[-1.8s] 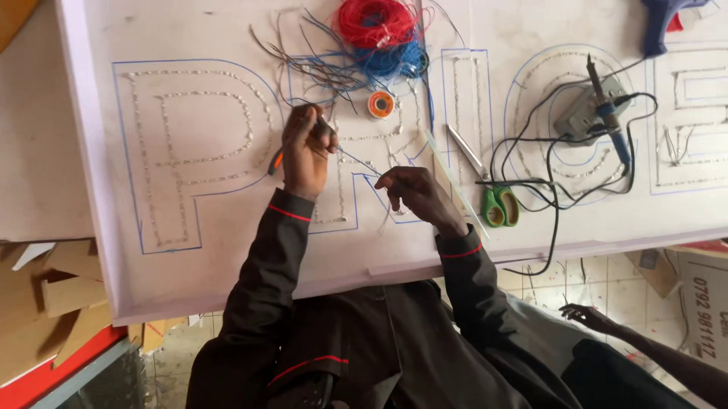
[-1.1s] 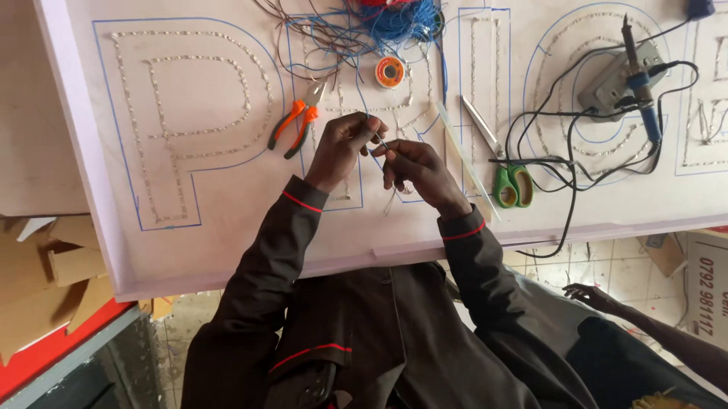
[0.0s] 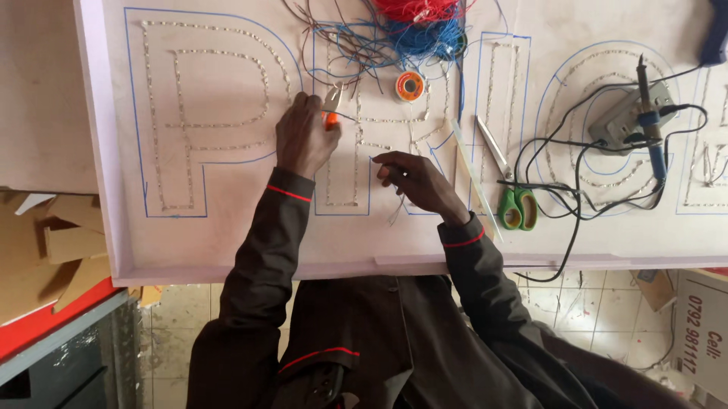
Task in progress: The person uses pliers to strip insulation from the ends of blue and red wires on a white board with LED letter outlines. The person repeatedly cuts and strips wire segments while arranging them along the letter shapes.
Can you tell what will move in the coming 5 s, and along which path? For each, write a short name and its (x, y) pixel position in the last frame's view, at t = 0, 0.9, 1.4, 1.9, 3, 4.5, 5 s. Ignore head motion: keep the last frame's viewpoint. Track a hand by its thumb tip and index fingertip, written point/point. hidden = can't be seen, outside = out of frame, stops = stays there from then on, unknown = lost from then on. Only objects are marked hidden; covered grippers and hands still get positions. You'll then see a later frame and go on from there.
orange-handled pliers: (331, 111) (419, 138) (404, 145) (395, 134) (410, 147) (462, 130) (446, 141)
short blue wire piece: (381, 162) (378, 140) (381, 123) (383, 133) (392, 136) (396, 134) (400, 142)
left hand: (332, 124)/(318, 109) (375, 121)/(389, 119) (385, 129)/(394, 132) (396, 135)/(400, 143) (389, 143)/(391, 145) (363, 88)/(373, 86) (390, 137)/(394, 145)
right hand: (385, 172)/(376, 161) (390, 168)/(391, 148) (392, 167)/(390, 146) (389, 158)/(393, 142) (389, 161)/(401, 155) (411, 126)/(412, 118) (416, 120)/(410, 117)

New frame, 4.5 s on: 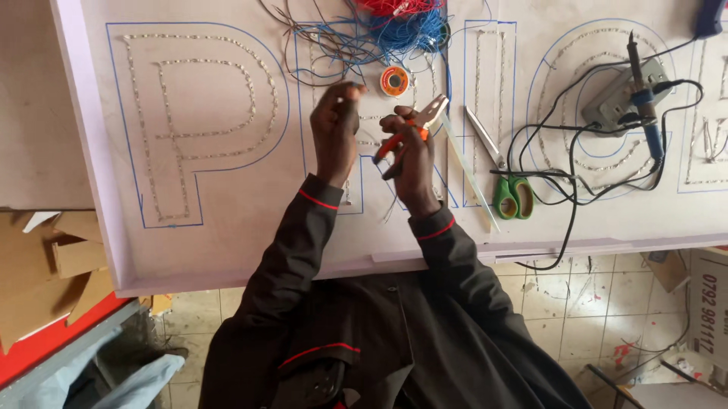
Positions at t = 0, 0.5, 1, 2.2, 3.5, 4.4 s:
orange-handled pliers: (414, 128) (416, 130) (439, 123) (438, 138) (423, 133) (395, 132)
short blue wire piece: (366, 134) (375, 142) (360, 130) (335, 159) stops
short blue wire piece: hidden hidden hidden hidden (339, 79) (350, 96)
left hand: (343, 88)/(353, 86) (375, 135)/(381, 143) (349, 135)/(353, 138) (359, 106)/(368, 106) (324, 53)/(326, 52) (336, 82)/(350, 67)
right hand: (395, 122)/(397, 114) (400, 116)/(395, 113) (425, 106)/(420, 115) (418, 155)/(417, 116) (402, 153)/(399, 115) (379, 153)/(378, 118)

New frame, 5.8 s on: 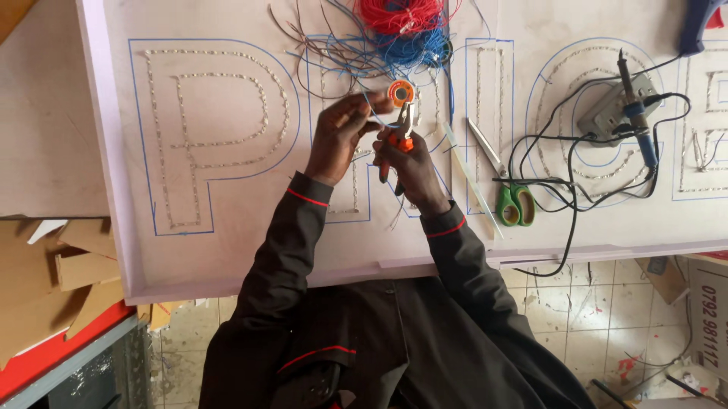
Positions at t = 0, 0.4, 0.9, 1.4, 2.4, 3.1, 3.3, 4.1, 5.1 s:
orange-handled pliers: (402, 136) (387, 142) (406, 138) (423, 146) (405, 149) (406, 163) (404, 166) (411, 160) (403, 168)
short blue wire piece: (375, 116) (366, 101) (351, 88) (331, 89) (360, 128) (361, 141) (361, 144) (350, 125) (350, 125)
left hand: (367, 105)/(378, 86) (370, 104)/(380, 112) (350, 99)/(362, 98) (335, 95)/(348, 100) (363, 107)/(362, 106) (356, 108)/(344, 112) (356, 109)/(339, 118) (364, 165)/(359, 164) (368, 171)/(363, 170)
right hand: (377, 142)/(377, 146) (364, 163)/(374, 166) (372, 152)/(377, 158) (408, 148)/(408, 129) (379, 152)/(379, 155) (385, 156)/(386, 158) (387, 157)/(390, 159) (389, 158)/(390, 149) (380, 170)/(383, 167)

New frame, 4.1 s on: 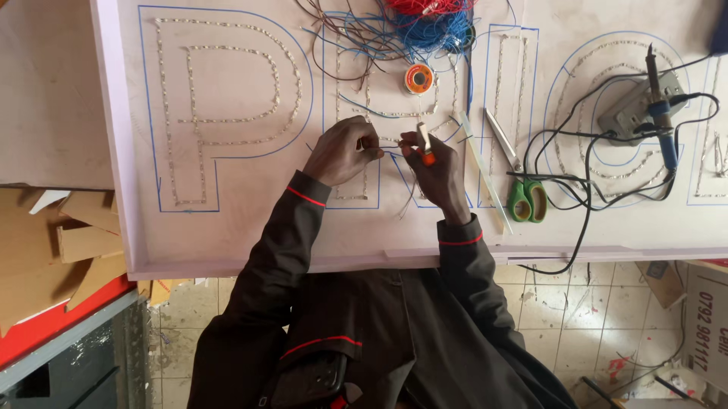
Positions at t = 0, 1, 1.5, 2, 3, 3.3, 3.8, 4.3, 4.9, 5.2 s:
orange-handled pliers: (427, 151) (418, 159) (438, 154) (420, 158) (409, 143) (404, 140) (397, 140) (395, 143) (412, 145) (412, 141)
short blue wire piece: (390, 149) (389, 157) (367, 161) stops
short reddish-brown wire piece: hidden hidden hidden (379, 149) (389, 118) (389, 123) (383, 129) (381, 132) (394, 109) (403, 105)
left hand: (378, 154)/(373, 152) (382, 160)/(377, 158) (368, 120)/(370, 123) (367, 123)/(379, 115) (381, 124)/(389, 117) (391, 126)/(396, 120) (384, 128)/(387, 132) (384, 131)/(384, 137) (406, 125)/(407, 126) (406, 116)/(410, 111)
right hand: (405, 147)/(406, 138) (395, 159)/(398, 157) (406, 149)/(405, 136) (394, 160)/(385, 160) (390, 138)/(397, 119) (389, 148)/(400, 115) (381, 147)/(391, 131) (381, 152)/(392, 142) (392, 152)/(397, 141) (389, 153)/(391, 145)

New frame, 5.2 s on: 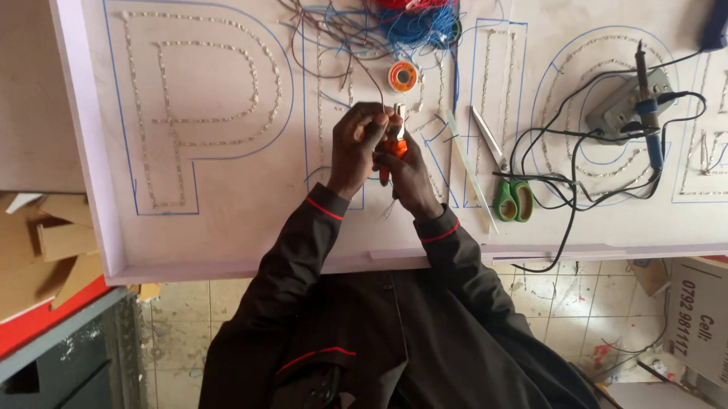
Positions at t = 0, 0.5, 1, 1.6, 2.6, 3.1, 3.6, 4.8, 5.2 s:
orange-handled pliers: (396, 140) (395, 137) (399, 141) (437, 148) (446, 156) (451, 160) (438, 157) (439, 149) (437, 140)
short reddish-brown wire piece: (383, 105) (379, 105) (376, 95) (406, 103) (409, 146) (425, 143) (408, 150) (407, 137) (402, 140)
left hand: (387, 116)/(391, 111) (370, 101)/(381, 110) (373, 103)/(384, 109) (402, 109)/(412, 112) (396, 116)/(403, 124) (421, 123)/(425, 130) (401, 129)/(404, 130) (404, 124)/(406, 127) (401, 132)/(407, 135)
right hand: (372, 152)/(375, 143) (372, 150)/(375, 148) (378, 143)/(380, 144) (409, 150)/(413, 147) (427, 159)/(425, 140) (429, 155)/(425, 154) (416, 154)/(414, 144) (421, 156)/(421, 133) (422, 155)/(420, 134)

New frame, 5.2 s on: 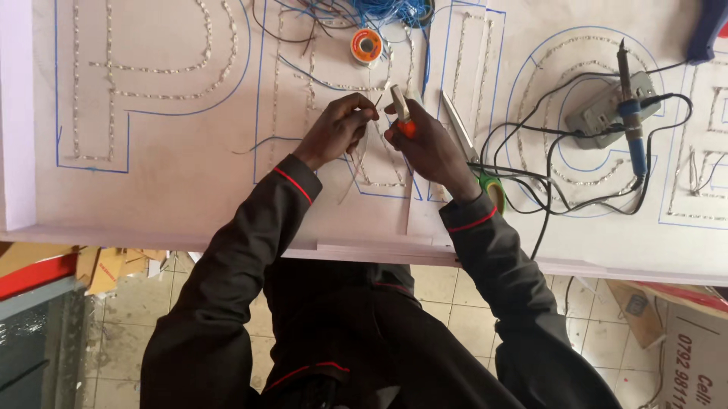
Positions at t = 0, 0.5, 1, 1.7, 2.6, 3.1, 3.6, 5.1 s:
orange-handled pliers: (405, 120) (418, 113) (418, 108) (417, 107) (422, 115) (444, 107) (429, 112) (411, 117)
short reddish-brown wire piece: (369, 119) (365, 141) (358, 152) (358, 152) (358, 152) (358, 152) (358, 152) hidden
short reddish-brown wire piece: hidden hidden hidden hidden (386, 89) (403, 110) (399, 108) (373, 84)
left hand: (369, 111)/(376, 116) (362, 104)/(366, 110) (328, 86)/(338, 79) (319, 57)/(332, 46) (377, 67)/(373, 69) (394, 115)/(396, 127) (397, 117)/(401, 115) (402, 99)/(406, 99)
right hand: (388, 135)/(388, 113) (395, 122)/(395, 107) (397, 122)/(398, 97) (400, 120)/(397, 102) (393, 110)/(396, 98) (430, 91)/(421, 99) (403, 107)/(398, 97) (400, 142)/(401, 115)

